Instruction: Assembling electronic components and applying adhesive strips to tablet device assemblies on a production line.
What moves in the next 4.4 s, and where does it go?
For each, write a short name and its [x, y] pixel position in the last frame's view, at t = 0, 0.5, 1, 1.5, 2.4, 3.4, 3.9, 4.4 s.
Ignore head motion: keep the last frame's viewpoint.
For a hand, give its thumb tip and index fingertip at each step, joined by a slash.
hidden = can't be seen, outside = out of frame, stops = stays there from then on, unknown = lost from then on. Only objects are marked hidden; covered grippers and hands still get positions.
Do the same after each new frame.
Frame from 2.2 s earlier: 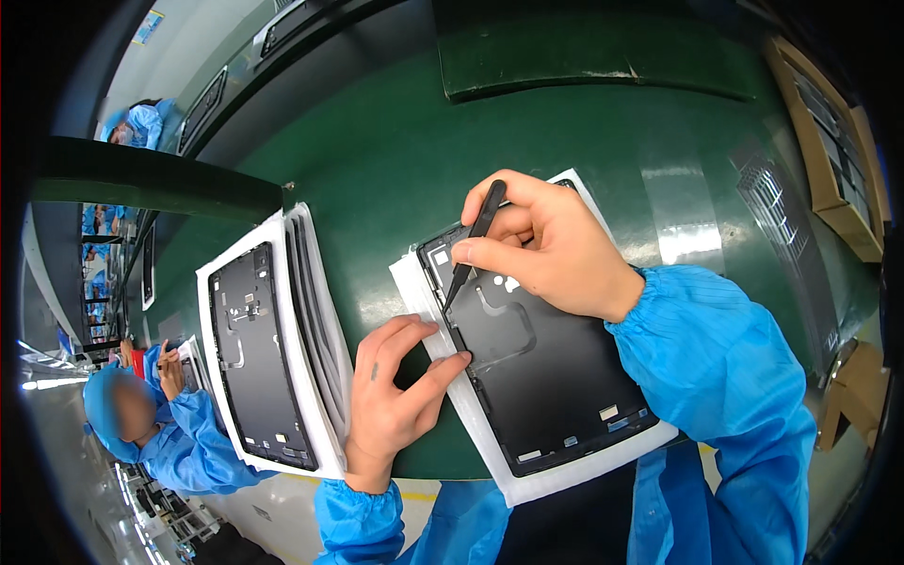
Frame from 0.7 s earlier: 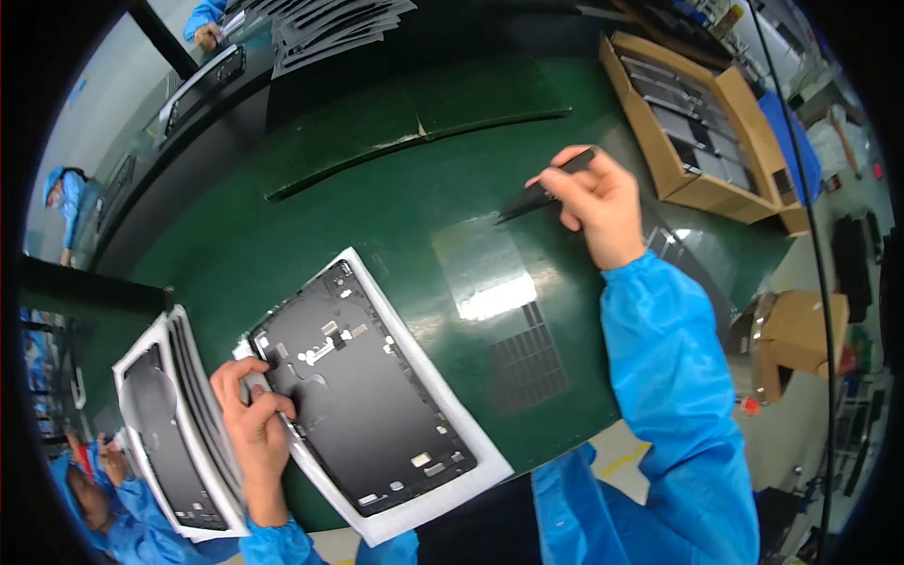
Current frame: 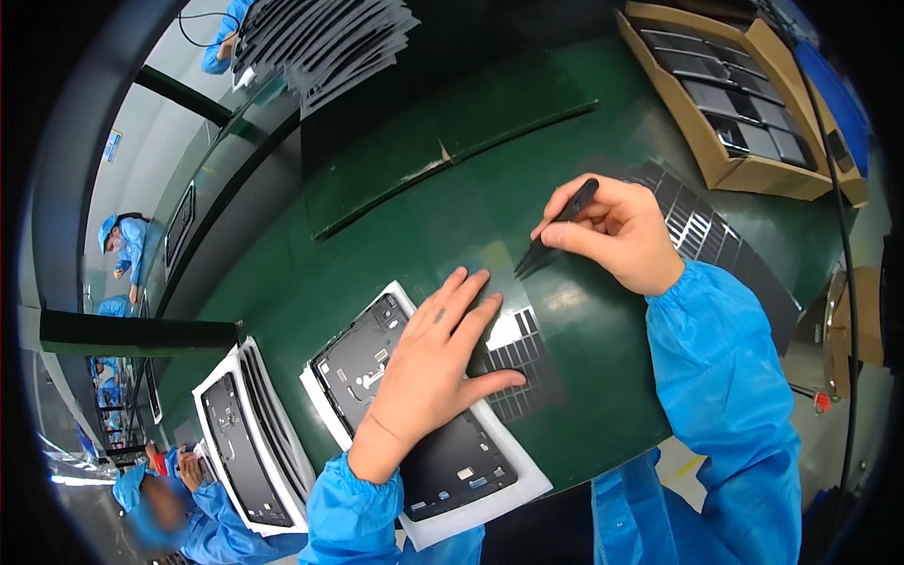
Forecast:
black tweezers: [557, 229] [546, 264] [555, 263] [559, 265] [601, 233] [348, 323] [324, 323] [324, 327]
left hand: [516, 375]/[494, 300] [520, 364]/[497, 304] [523, 362]/[504, 312] [527, 362]/[508, 312] [545, 352]/[519, 303] [347, 406]/[326, 382] [350, 414]/[329, 384] [345, 415]/[331, 394]
right hand: [549, 230]/[549, 215] [535, 274]/[536, 260] [549, 266]/[547, 254] [555, 268]/[551, 254] [605, 213]/[608, 202] [339, 316]/[327, 294] [311, 318]/[307, 298] [313, 323]/[311, 304]

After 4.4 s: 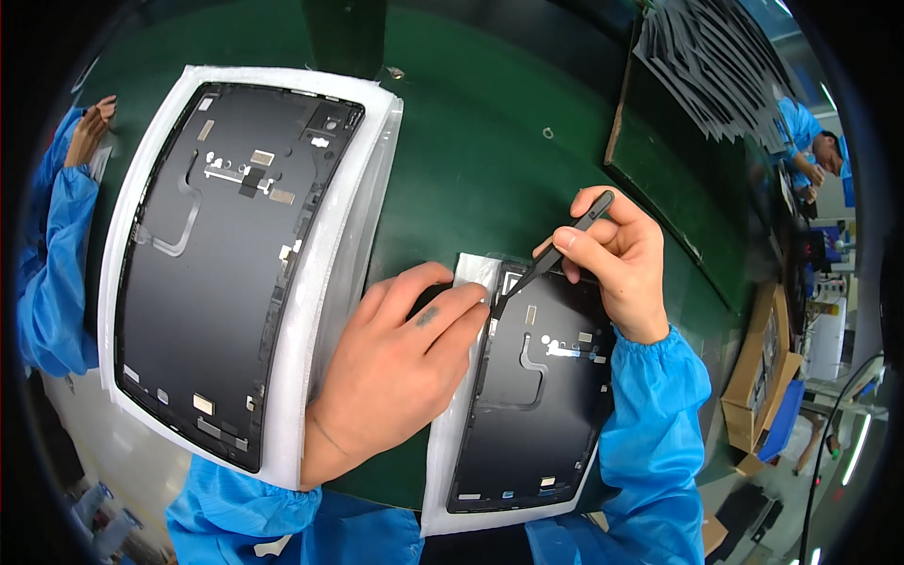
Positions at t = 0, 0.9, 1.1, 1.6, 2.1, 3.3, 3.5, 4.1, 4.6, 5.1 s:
black tweezers: [558, 247] [550, 235] [553, 231] [555, 225] [552, 225] [653, 233] [674, 317] [652, 344] [653, 342] [670, 347]
black tablet housing on white foam sheet: [540, 393] [540, 393] [540, 393] [540, 393] [540, 393] [522, 386] [517, 382] [496, 377] [486, 368] [477, 359]
left hand: [453, 341]/[479, 311] [444, 346]/[487, 315] [442, 345]/[487, 312] [437, 346]/[484, 313] [432, 344]/[481, 313] [466, 297]/[465, 284] [467, 293]/[455, 288] [461, 287]/[451, 285] [474, 269]/[446, 281] [437, 404]/[417, 416]
right hand: [558, 231]/[568, 211] [548, 225]/[555, 212] [547, 224]/[553, 212] [545, 225]/[551, 213] [543, 225]/[546, 211] [658, 231]/[663, 210] [669, 312]/[681, 298] [653, 343]/[667, 329] [652, 341]/[666, 325] [667, 343]/[682, 334]

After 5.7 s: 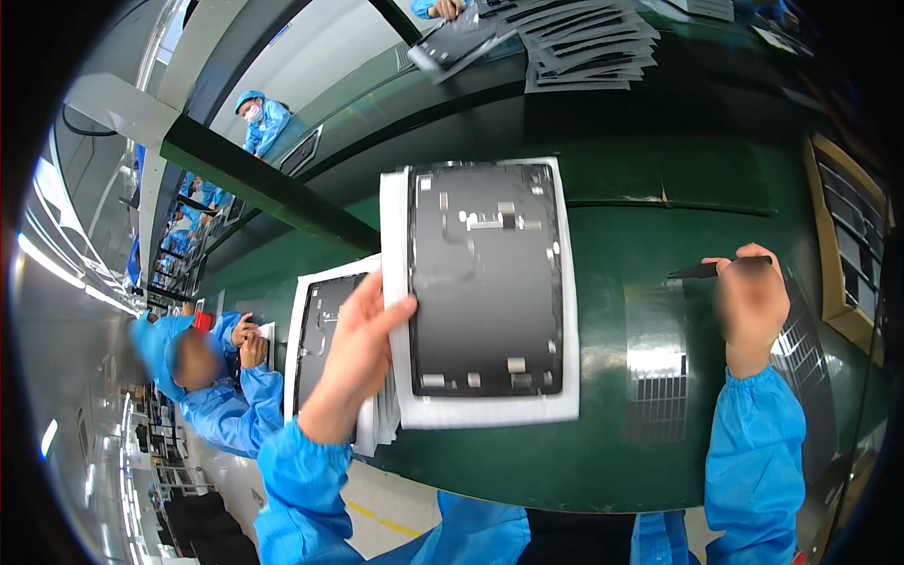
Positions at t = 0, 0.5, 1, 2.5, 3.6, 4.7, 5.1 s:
black tweezers: [713, 270] [692, 266] [694, 268] [705, 266] [713, 274] [732, 327] [734, 331]
black tablet housing on white foam sheet: [484, 277] [443, 167] [315, 268] stops
black tablet housing on white foam sheet: [325, 332] [325, 332] [325, 332] [347, 351] [338, 355] [547, 373] [547, 373]
left hand: [414, 301]/[414, 267] [396, 169]/[398, 159] [464, 256]/[448, 225] [299, 355]/[295, 355] [291, 348]/[291, 335] [671, 393]/[676, 340] [670, 397]/[677, 338]
right hand: [724, 261]/[735, 249] [688, 258]/[702, 251] [698, 262]/[708, 250] [711, 257]/[718, 245] [710, 264]/[721, 253] [725, 332]/[731, 309] [727, 336]/[733, 314]

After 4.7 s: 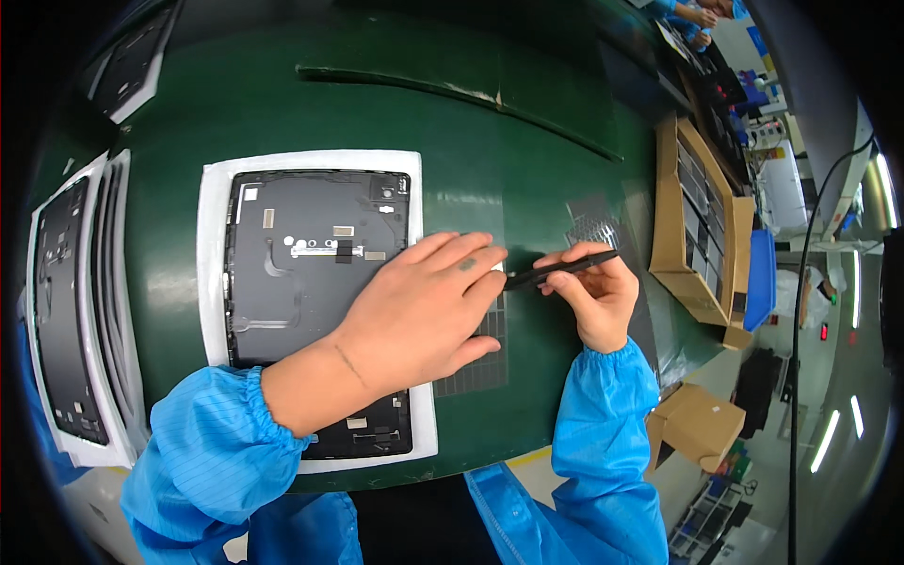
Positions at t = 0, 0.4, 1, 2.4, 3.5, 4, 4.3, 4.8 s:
black tweezers: [561, 270] [564, 275] [563, 272] [596, 273] [309, 329] [302, 327] [300, 325] [302, 312]
small black adhesive strip: hidden hidden hidden hidden [287, 397] [280, 393] [279, 391] [272, 383]
left hand: [487, 339]/[494, 278] [486, 344]/[497, 276] [487, 343]/[496, 282] [240, 365]/[217, 366] [275, 432]/[267, 416] [269, 432]/[272, 411] [267, 430]/[273, 410] [248, 424]/[264, 403]
right hand: [551, 274]/[562, 250] [554, 278]/[564, 256] [555, 276]/[567, 253] [603, 266]/[610, 251] [296, 349]/[305, 290] [289, 344]/[298, 288] [288, 345]/[297, 289] [293, 327]/[304, 274]

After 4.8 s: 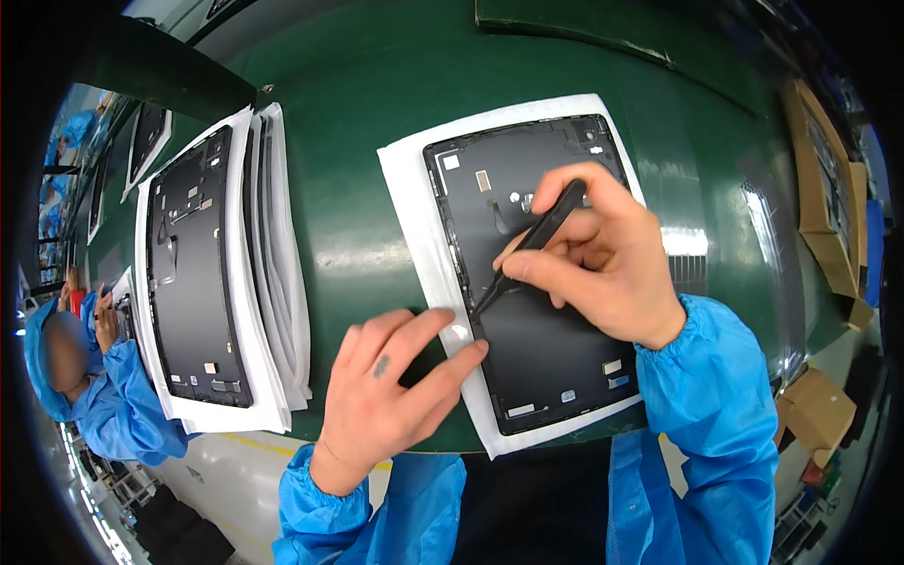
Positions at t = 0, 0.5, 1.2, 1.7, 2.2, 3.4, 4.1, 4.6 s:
black tweezers: [531, 246] [526, 255] [525, 248] [524, 250] [523, 248] [529, 231] [732, 186] [707, 232]
left hand: [439, 374]/[470, 348] [426, 368]/[471, 352] [436, 366]/[470, 356] [441, 373]/[473, 356] [443, 373]/[473, 357] [430, 348]/[467, 347] [441, 329]/[443, 275] [648, 298]/[664, 245]
right hand: [519, 262]/[534, 207] [509, 278]/[528, 221] [509, 273]/[522, 221] [510, 273]/[522, 219] [507, 274]/[519, 219] [518, 252]/[530, 195] [731, 186]/[744, 144] [698, 238]/[702, 218]

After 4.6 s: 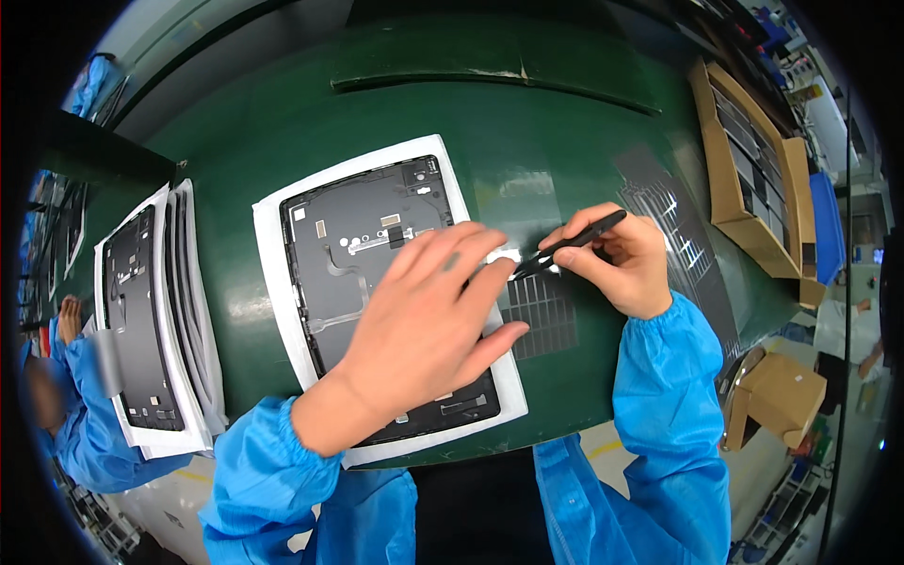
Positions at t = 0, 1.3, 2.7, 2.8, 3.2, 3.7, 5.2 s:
black tweezers: [568, 246] [605, 238] [341, 235] stops
right hand: [557, 253]/[560, 232] [593, 243]/[604, 223] [333, 242]/[343, 185] [333, 243]/[344, 186] [328, 239]/[341, 181] [332, 244]/[343, 188] [324, 254]/[334, 204]

